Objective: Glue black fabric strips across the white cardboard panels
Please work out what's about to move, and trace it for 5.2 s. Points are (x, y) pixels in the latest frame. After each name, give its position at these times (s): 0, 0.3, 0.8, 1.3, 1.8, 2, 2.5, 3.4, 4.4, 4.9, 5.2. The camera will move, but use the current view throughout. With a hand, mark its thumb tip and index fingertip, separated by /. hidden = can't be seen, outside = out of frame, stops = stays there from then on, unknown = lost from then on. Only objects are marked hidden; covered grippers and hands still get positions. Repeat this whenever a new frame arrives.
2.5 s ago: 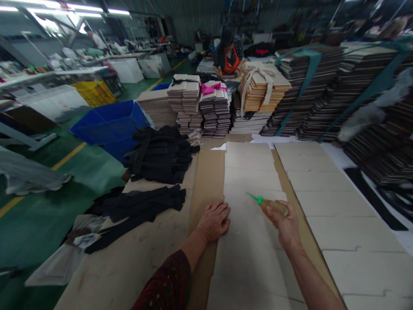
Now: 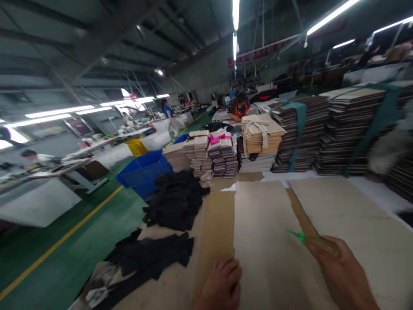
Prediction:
glue squeeze bottle with green nozzle: (319, 245) (323, 249) (315, 247) (310, 240) (309, 243) (301, 235) (264, 232) (264, 225) (254, 207) (256, 207) (263, 202)
left hand: (239, 289)/(245, 271) (236, 287)/(243, 271) (237, 246)/(242, 237) (238, 247)/(243, 237) (238, 247)/(242, 237) (238, 248)/(243, 238) (238, 249)/(242, 238) (238, 249)/(241, 238) (240, 223)/(244, 216) stops
right hand: (315, 245)/(321, 242) (316, 246)/(326, 244) (309, 246)/(317, 241) (307, 242)/(310, 235) (305, 245)/(309, 238) (293, 236)/(301, 229) (262, 234)/(263, 227) (260, 227)/(265, 221) (254, 209)/(255, 204) (256, 208)/(256, 204) (260, 203)/(266, 199)

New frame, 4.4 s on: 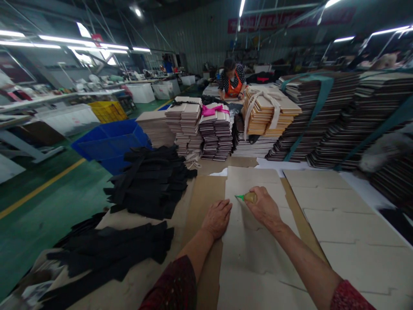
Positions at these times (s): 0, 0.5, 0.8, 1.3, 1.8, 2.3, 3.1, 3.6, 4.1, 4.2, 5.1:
glue squeeze bottle with green nozzle: (249, 197) (251, 196) (260, 192) (292, 199) (293, 197) (292, 188) (281, 176) (280, 176) (260, 173) (256, 172) (250, 171)
right hand: (249, 199)/(250, 194) (251, 198)/(252, 193) (257, 193)/(263, 189) (289, 201)/(293, 195) (291, 199)/(293, 194) (286, 188)/(292, 185) (280, 177)/(282, 172) (278, 178)/(281, 173) unknown

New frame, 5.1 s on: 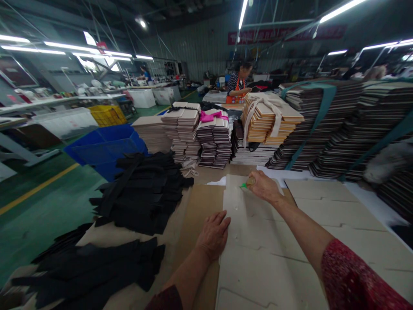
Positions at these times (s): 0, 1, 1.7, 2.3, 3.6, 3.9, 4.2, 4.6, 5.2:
left hand: (225, 231)/(231, 219) (234, 223)/(230, 213) unknown

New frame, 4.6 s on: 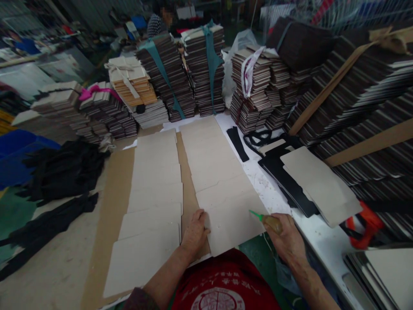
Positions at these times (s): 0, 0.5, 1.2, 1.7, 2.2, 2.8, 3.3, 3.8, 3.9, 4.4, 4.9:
glue squeeze bottle with green nozzle: (270, 222) (270, 223) (272, 222) (270, 220) (268, 208) (253, 195) (254, 196) (254, 193) (253, 196) (226, 208) (219, 207)
right hand: (266, 223)/(270, 217) (266, 224)/(270, 220) (268, 223)/(271, 220) (267, 221)/(269, 217) (263, 209)/(271, 204) (252, 197)/(253, 193) (252, 196)/(254, 193) (252, 194)/(256, 189) (248, 196)/(254, 191) (225, 210)/(225, 204) (220, 208)/(219, 205)

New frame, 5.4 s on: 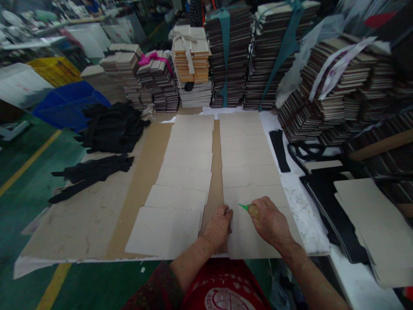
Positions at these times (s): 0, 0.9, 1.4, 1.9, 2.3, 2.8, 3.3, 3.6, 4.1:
glue squeeze bottle with green nozzle: (252, 210) (247, 188) (246, 183) (244, 184) (290, 182) (286, 183) (287, 182) (281, 180) (278, 164)
left hand: (227, 230)/(233, 212) (229, 189)/(231, 181) (225, 192)/(230, 183) (226, 191)/(230, 184) (224, 191)/(229, 184) (225, 174)/(229, 167) stops
right hand: (255, 212)/(253, 209) (246, 190)/(247, 184) (246, 185)/(246, 181) (243, 186)/(244, 181) (284, 183)/(293, 179) (282, 184)/(287, 180) (284, 182)/(287, 180) (279, 182)/(281, 179) (274, 165)/(279, 161)

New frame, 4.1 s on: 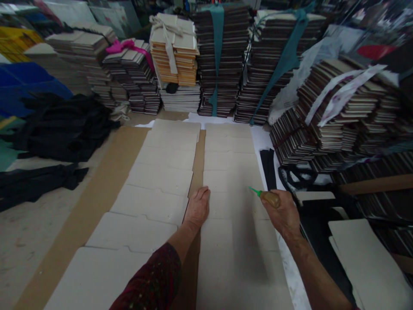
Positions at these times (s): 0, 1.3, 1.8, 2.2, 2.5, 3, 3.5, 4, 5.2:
glue squeeze bottle with green nozzle: (268, 197) (245, 192) (226, 191) (229, 192) (240, 183) (272, 170) (260, 168) (264, 167) (225, 163)
left hand: (205, 200)/(212, 191) (206, 201)/(211, 193) (207, 201)/(211, 193) (207, 200)/(212, 193) (202, 201)/(209, 193) (211, 171)/(211, 165) (208, 173)/(210, 166) stops
right hand: (264, 199)/(271, 193) (241, 195)/(246, 188) (228, 193)/(226, 188) (230, 195)/(228, 189) (235, 184)/(243, 179) (265, 171)/(275, 166) (257, 169)/(261, 164) (260, 169)/(263, 164) (225, 165)/(225, 160)

